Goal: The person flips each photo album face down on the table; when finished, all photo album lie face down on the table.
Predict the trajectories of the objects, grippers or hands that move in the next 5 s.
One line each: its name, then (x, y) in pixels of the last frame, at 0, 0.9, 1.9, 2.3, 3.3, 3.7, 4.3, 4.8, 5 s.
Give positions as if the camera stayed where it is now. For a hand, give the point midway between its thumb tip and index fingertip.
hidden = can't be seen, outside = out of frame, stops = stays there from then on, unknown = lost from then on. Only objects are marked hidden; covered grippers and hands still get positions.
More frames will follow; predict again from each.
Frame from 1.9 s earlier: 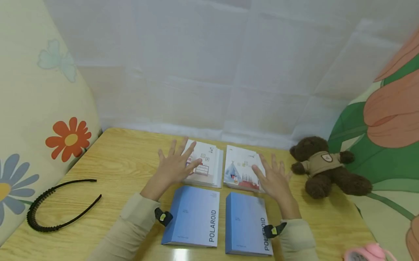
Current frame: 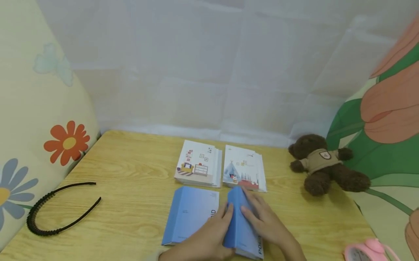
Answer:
blue Polaroid photo album: (244, 222) (243, 221) (255, 230) stops
blue Polaroid photo album: (192, 216) (192, 216) (192, 216) (192, 216) (193, 217) (187, 216) (195, 216) (200, 215) (201, 217)
left hand: (222, 226) (235, 233) (234, 238) (228, 234) (167, 223) (168, 220) (182, 215) (193, 226) (185, 224)
right hand: (229, 194) (237, 191) (257, 208) (255, 204) (191, 196) (180, 192) (188, 187) (194, 188) (199, 190)

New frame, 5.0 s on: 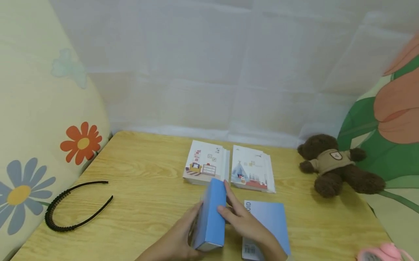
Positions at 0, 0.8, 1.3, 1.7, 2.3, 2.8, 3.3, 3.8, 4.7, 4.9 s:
blue Polaroid photo album: (209, 216) (203, 226) stops
left hand: (193, 223) (191, 221) (223, 170) (223, 175) (226, 166) (238, 166) (239, 180) (235, 178) (225, 175) (207, 163)
right hand: (208, 190) (217, 191) (245, 149) (239, 157) (235, 145) (246, 141) (243, 144) (251, 149) (247, 161) (232, 150)

